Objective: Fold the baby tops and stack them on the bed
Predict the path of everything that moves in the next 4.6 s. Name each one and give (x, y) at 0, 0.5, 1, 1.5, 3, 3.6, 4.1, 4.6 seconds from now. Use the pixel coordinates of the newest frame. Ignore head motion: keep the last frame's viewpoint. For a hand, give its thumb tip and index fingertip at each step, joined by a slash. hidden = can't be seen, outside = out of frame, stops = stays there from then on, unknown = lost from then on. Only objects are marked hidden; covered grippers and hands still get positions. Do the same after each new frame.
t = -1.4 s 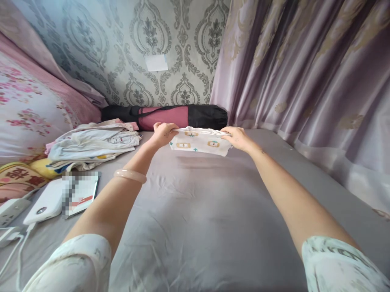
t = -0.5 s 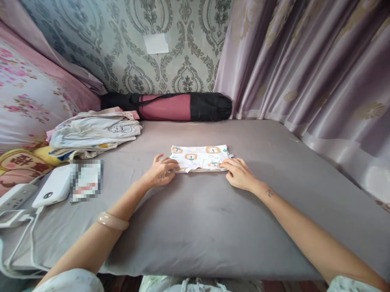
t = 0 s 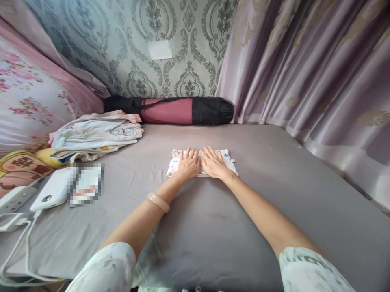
left hand: (199, 161)/(199, 152) (201, 162)/(199, 155) (201, 161)/(200, 154) (199, 160)/(194, 153) (181, 161)/(180, 153) (191, 162)/(191, 156) (199, 163)/(196, 155) (194, 161)/(193, 155)
right hand: (203, 160)/(201, 151) (203, 162)/(200, 154) (204, 161)/(201, 154) (206, 160)/(208, 152) (221, 159)/(222, 152) (213, 160)/(213, 153) (208, 160)/(208, 153) (200, 160)/(201, 153)

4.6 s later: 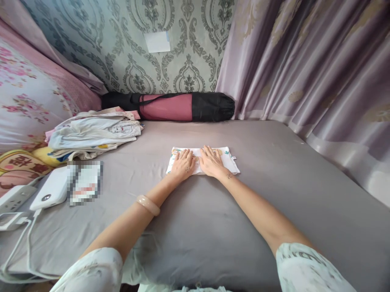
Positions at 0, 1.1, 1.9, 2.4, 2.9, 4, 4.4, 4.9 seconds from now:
left hand: (195, 159)/(193, 153) (167, 157)/(170, 151) (163, 151)/(170, 151) (183, 161)/(183, 152) (185, 164)/(186, 155) (185, 164)/(186, 156) (185, 164)/(185, 155) (177, 154)/(176, 153)
right hand: (201, 158)/(201, 150) (181, 157)/(183, 150) (169, 159)/(171, 151) (188, 157)/(188, 149) (193, 156)/(192, 148) (211, 157)/(208, 151) (220, 156)/(221, 150) (235, 152)/(232, 154)

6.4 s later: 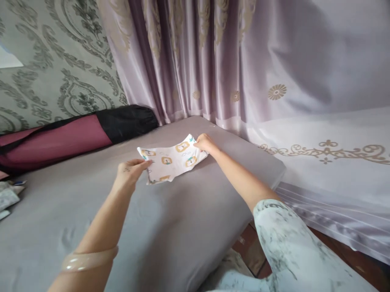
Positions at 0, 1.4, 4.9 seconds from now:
white baby top with orange lion print: (172, 161) (221, 147) (194, 152)
left hand: (159, 159)/(155, 162) (210, 155)/(209, 159) outside
right hand: (195, 146)/(196, 147) (239, 130)/(236, 130) (178, 181)/(173, 175)

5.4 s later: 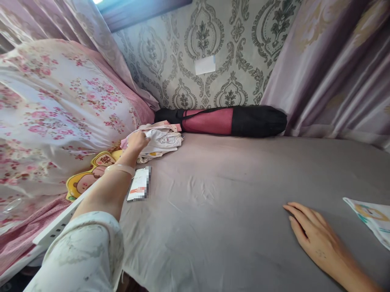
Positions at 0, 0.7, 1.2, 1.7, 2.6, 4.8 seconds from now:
white long-sleeved baby top with bear print: (167, 140) (190, 143) (227, 149) (233, 151) (257, 186) (252, 142)
right hand: (290, 220)/(283, 207) (291, 218)/(282, 208) (255, 181)/(250, 181) (253, 164)/(251, 170) (286, 161)/(282, 164) (311, 103)/(307, 110)

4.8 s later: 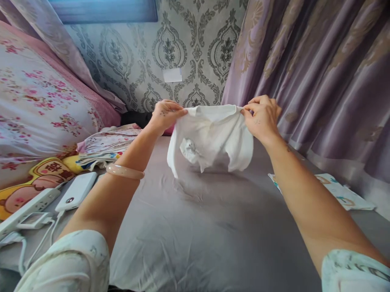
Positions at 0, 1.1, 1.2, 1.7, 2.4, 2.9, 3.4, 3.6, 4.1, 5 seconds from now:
white long-sleeved baby top with bear print: (210, 138) (212, 146) (211, 149) (207, 202) (206, 200) (203, 183) (203, 182) (204, 184) (203, 181) (200, 175)
left hand: (184, 109)/(180, 106) (183, 119)/(181, 120) (177, 119)/(176, 121) (185, 147)/(183, 148) (188, 159)/(187, 160) (188, 150)/(187, 151) (190, 151)/(190, 152) (193, 151)/(192, 151) (192, 149)/(190, 150) (219, 159)/(224, 158)
right hand: (238, 110)/(238, 115) (241, 119)/(239, 124) (246, 121)/(243, 126) (230, 152)/(234, 155) (222, 162)/(222, 165) (218, 153)/(219, 155) (214, 151)/(213, 153) (212, 152)/(212, 152) (213, 150)/(212, 150) (250, 181)/(254, 180)

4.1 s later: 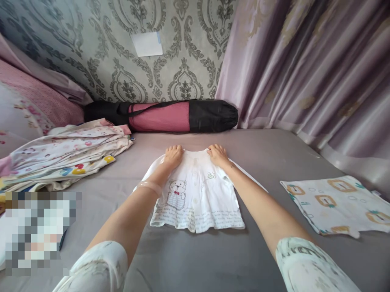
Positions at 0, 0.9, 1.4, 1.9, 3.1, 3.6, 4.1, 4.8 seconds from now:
left hand: (182, 151)/(180, 151) (217, 163)/(223, 160) (220, 163)/(223, 158) (227, 166)/(223, 157) (225, 168)/(222, 159) (176, 191)/(178, 179) (131, 189)/(131, 187) (144, 192)/(137, 194)
right hand: (208, 150)/(207, 150) (258, 193)/(261, 190) (271, 170)/(273, 169) (272, 172)/(267, 170) (243, 171)/(241, 163) (201, 163)/(204, 155) (199, 159)/(204, 151) (172, 159)/(177, 151)

